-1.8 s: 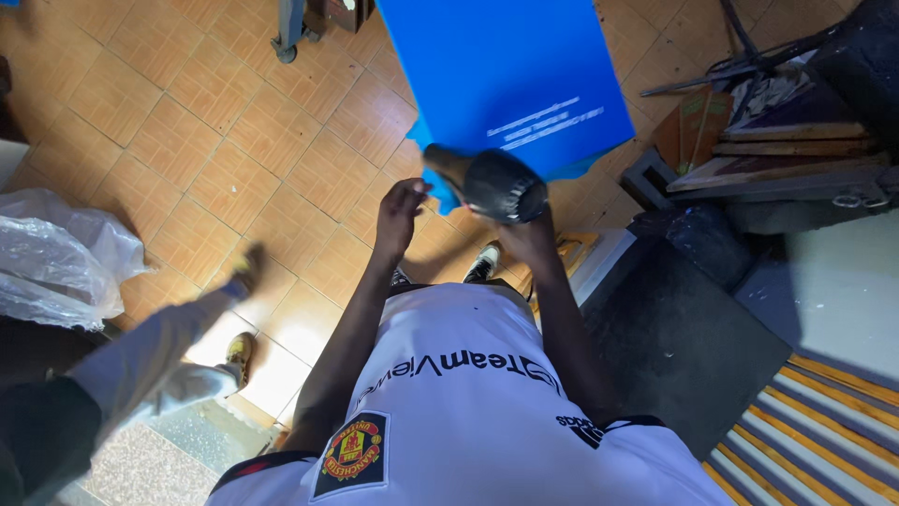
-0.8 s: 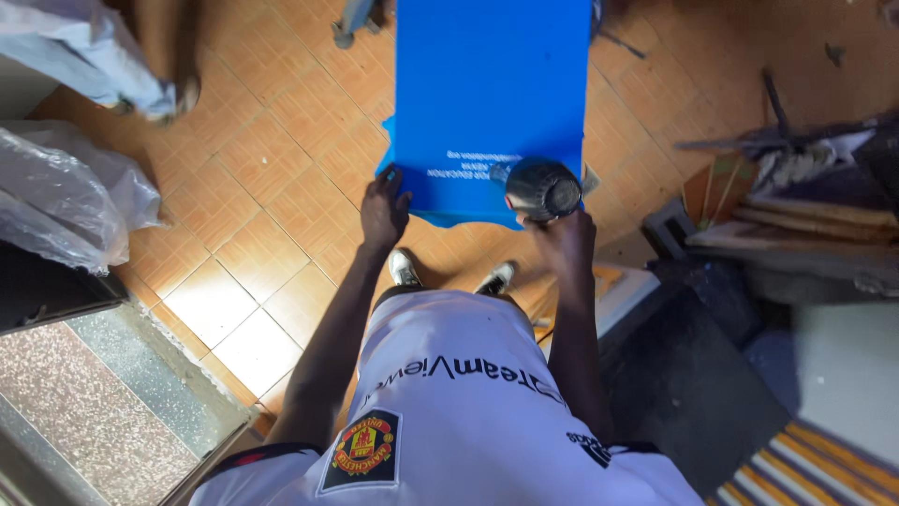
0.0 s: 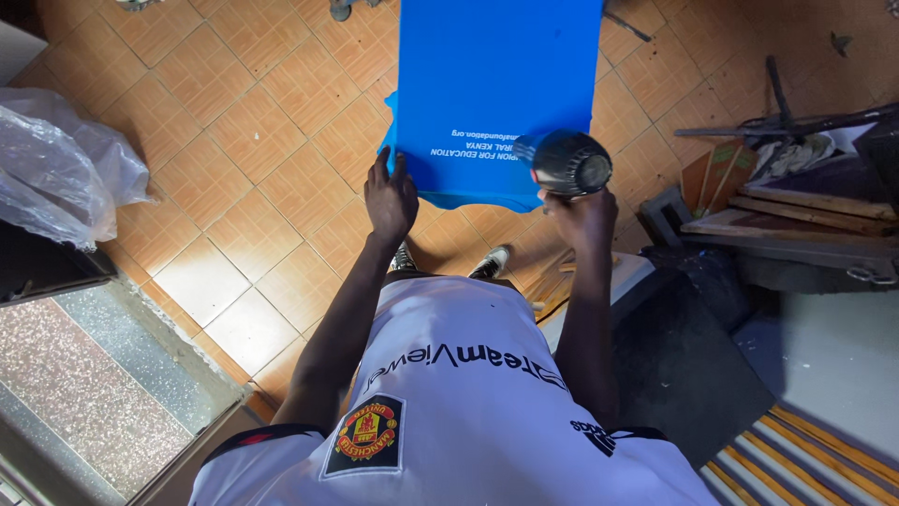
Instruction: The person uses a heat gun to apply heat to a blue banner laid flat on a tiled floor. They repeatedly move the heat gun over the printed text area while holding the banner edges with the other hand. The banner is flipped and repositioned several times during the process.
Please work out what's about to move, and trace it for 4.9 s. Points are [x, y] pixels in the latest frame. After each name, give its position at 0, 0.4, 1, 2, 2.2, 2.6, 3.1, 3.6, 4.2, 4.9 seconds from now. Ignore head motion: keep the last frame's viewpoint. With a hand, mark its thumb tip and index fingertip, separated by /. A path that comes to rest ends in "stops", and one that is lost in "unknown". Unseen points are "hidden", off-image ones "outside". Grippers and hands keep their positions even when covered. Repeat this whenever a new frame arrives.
black hair dryer: [565, 163] [587, 151] [494, 153] [474, 183] [540, 183] [606, 186] [499, 164] [534, 165] [572, 159] [521, 154]
left hand: [409, 180]/[402, 157] [411, 179]/[408, 159] [413, 184]/[402, 157] [381, 174]/[387, 182] [385, 187]/[373, 182] [409, 178]/[383, 158] [404, 174]/[384, 163] [435, 165]/[404, 144] [485, 204]/[475, 173] [445, 170]/[415, 138]
right hand: [542, 196]/[558, 190] [563, 183]/[578, 193] [489, 179]/[507, 184] [476, 210]/[492, 209] [536, 214]/[547, 216] [581, 212]/[597, 205] [489, 201]/[496, 182] [520, 198]/[536, 186] [550, 187]/[566, 174] [512, 181]/[522, 181]

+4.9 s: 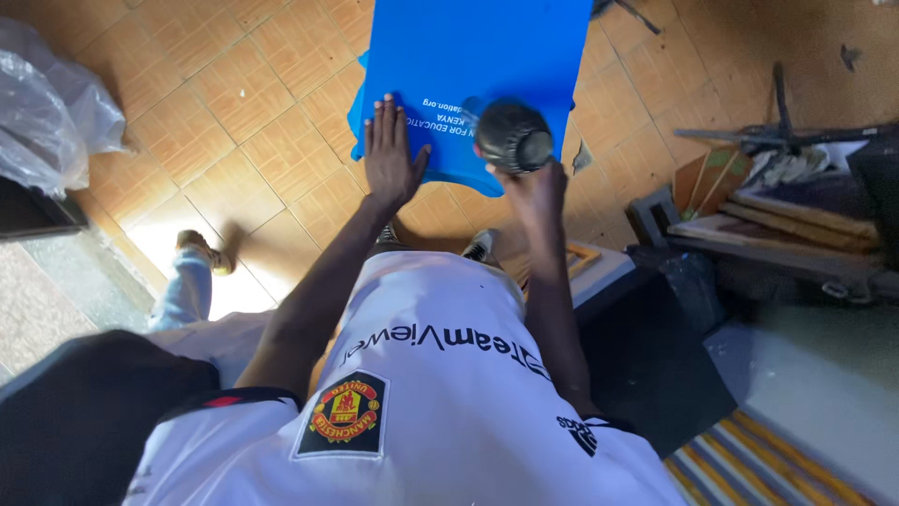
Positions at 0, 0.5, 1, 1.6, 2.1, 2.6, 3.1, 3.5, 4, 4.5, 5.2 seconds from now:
black hair dryer: [511, 136] [586, 171] [448, 136] [564, 150] [546, 164] [576, 178] [472, 156] [391, 153] [423, 152] [505, 149] [365, 141]
left hand: [432, 146]/[402, 109] [453, 171]/[452, 159] [370, 156]/[356, 134] [382, 157]/[370, 154] [400, 169]/[383, 156] [434, 168]/[409, 125] [466, 199]/[470, 179] [423, 185]/[420, 163] [446, 189]/[451, 178] [511, 190]/[510, 186] [401, 175]/[403, 170]
right hand: [499, 165]/[509, 166] [546, 198]/[560, 200] [432, 175]/[435, 173] [522, 176]/[534, 178] [514, 186]/[527, 184] [538, 206]/[557, 198] [451, 197]/[479, 169] [439, 185]/[441, 167] [462, 149]/[492, 94] [517, 147]/[564, 120] [473, 144]/[535, 96]

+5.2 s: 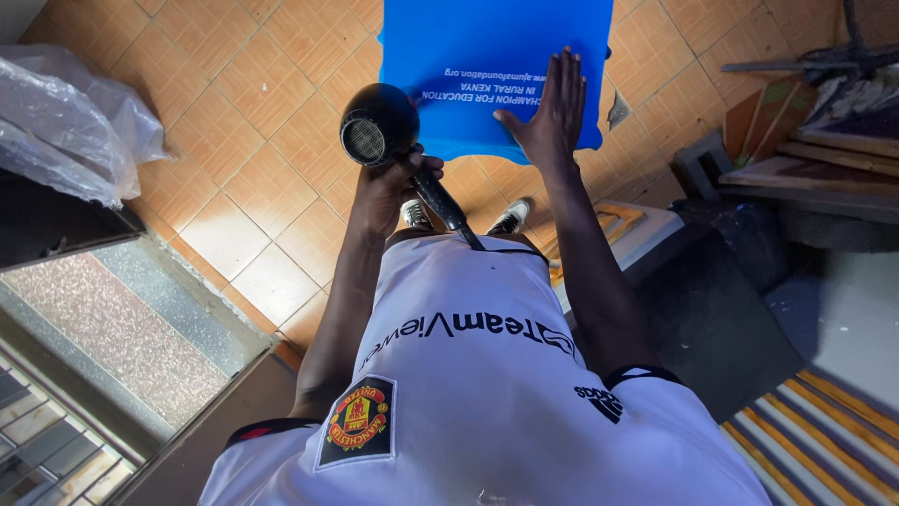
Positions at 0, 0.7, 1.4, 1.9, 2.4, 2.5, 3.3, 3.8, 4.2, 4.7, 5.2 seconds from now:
black hair dryer: [379, 126] [518, 76] [428, 101] [472, 87] [553, 102] [564, 104] [553, 155] [641, 122] [652, 124] [553, 115] [431, 102]
blue printed fabric on board: [493, 48] [503, 41] [537, 44] [530, 16] outside outside outside hidden hidden hidden hidden
blue printed fabric on board: hidden hidden hidden hidden hidden hidden outside outside [515, 29] [486, 32] [483, 31]
left hand: [419, 158]/[421, 152] [538, 127]/[529, 124] [461, 145]/[461, 139] [506, 135]/[493, 127] [536, 171]/[537, 139] [533, 162]/[535, 138] [483, 92]/[519, 105] [533, 151]/[522, 129] [456, 169]/[446, 135] [436, 169]/[423, 136] [421, 165]/[411, 144]
right hand: [492, 114]/[556, 53] [542, 135]/[600, 110] [517, 124]/[578, 84] [510, 131]/[510, 137] [514, 137]/[530, 125] [522, 131]/[539, 123] [520, 168]/[524, 168] [572, 148]/[582, 145] [616, 159]/[638, 147] [530, 150]/[547, 151] [434, 140]/[451, 139]

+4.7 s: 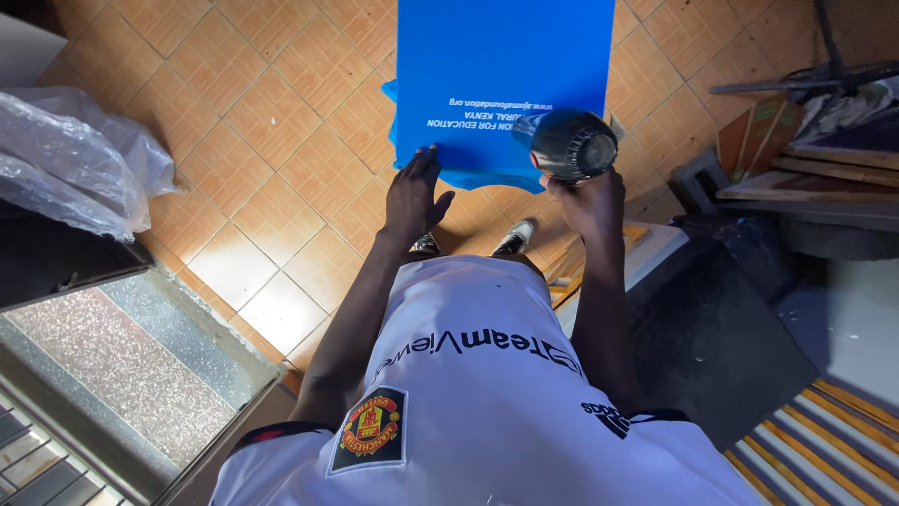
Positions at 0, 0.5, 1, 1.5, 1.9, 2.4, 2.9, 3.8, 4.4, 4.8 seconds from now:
black hair dryer: [567, 143] [452, 135] [584, 124] [553, 108] [489, 99] [639, 112] [557, 143] [672, 133] [647, 118] [578, 119]
blue printed fabric on board: [503, 70] [501, 70] [492, 64] [491, 63] [525, 60] [563, 63] [588, 62] [588, 74] [557, 74] [546, 70]
left hand: [454, 196]/[441, 166] [439, 192]/[430, 173] [444, 182]/[414, 153] [439, 174]/[412, 152] [463, 181]/[452, 162] [481, 177]/[483, 168] [484, 169]/[469, 157] [479, 165]/[479, 161] [454, 160]/[453, 155] [451, 162]/[450, 156]
right hand: [547, 176]/[563, 176] [456, 169]/[471, 168] [559, 161]/[569, 169] [536, 149]/[541, 152] [486, 138]/[501, 146] [608, 149]/[616, 161] [549, 177]/[561, 176] [650, 168]/[659, 163] [618, 153]/[632, 161] [555, 148]/[570, 154]

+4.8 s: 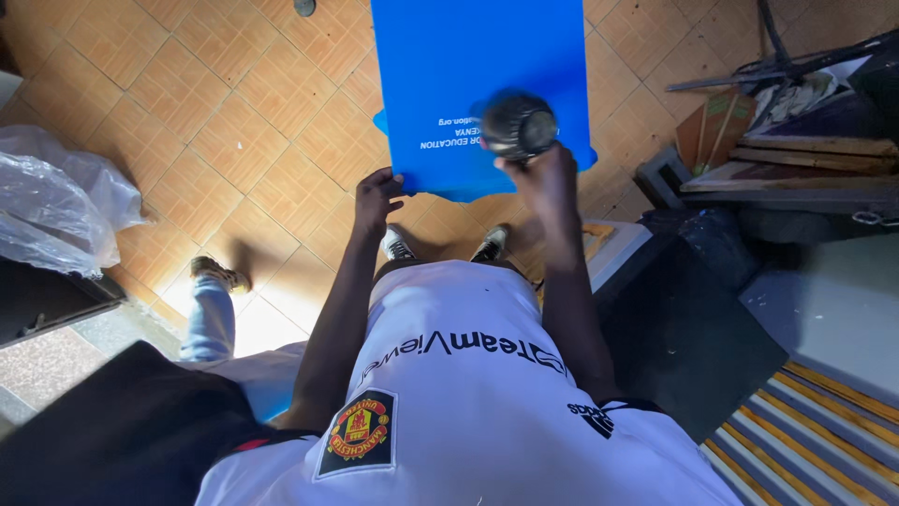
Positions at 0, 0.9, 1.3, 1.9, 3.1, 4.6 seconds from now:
black hair dryer: [515, 126] [483, 148] [594, 134] [599, 145] [448, 136] [516, 131]
blue printed fabric on board: [482, 82] [490, 74] [488, 81] [483, 88] [466, 77] [462, 71]
left hand: [405, 176]/[404, 170] [405, 172]/[410, 174] [397, 183]/[398, 178] [402, 173]/[401, 177] [377, 189]/[375, 181] [423, 166]/[394, 133]
right hand: [496, 157]/[513, 161] [480, 184]/[491, 176] [564, 169]/[578, 168] [572, 184]/[583, 168] [449, 171]/[462, 170] [500, 163]/[516, 147]

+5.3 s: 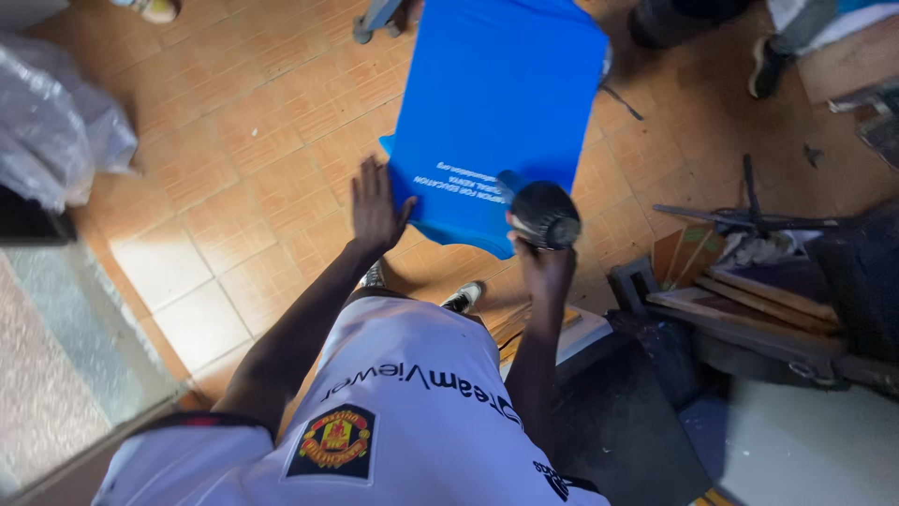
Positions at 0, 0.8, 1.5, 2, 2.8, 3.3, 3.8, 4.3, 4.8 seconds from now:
black hair dryer: [541, 212] [539, 216] [551, 223] [504, 219] [585, 243] [533, 230] [462, 199] [520, 217] [533, 213]
blue printed fabric on board: [499, 112] [490, 125] [493, 122] [490, 121] [488, 148] [494, 155] [494, 149] [485, 142] [492, 144]
left hand: [418, 198]/[384, 163] [407, 219]/[411, 215] [460, 242]/[472, 220] [399, 211]/[391, 189] [400, 208]/[385, 191] [388, 210]/[388, 196] [383, 208]/[376, 188] [460, 200]/[448, 165] [436, 208]/[409, 169]
right hand: [516, 236]/[525, 233] [515, 240]/[526, 237] [520, 243]/[539, 242] [483, 246]/[498, 234] [547, 266]/[560, 263] [509, 257]/[525, 246] [449, 226]/[463, 228] [499, 244]/[515, 236] [512, 236]/[526, 237]

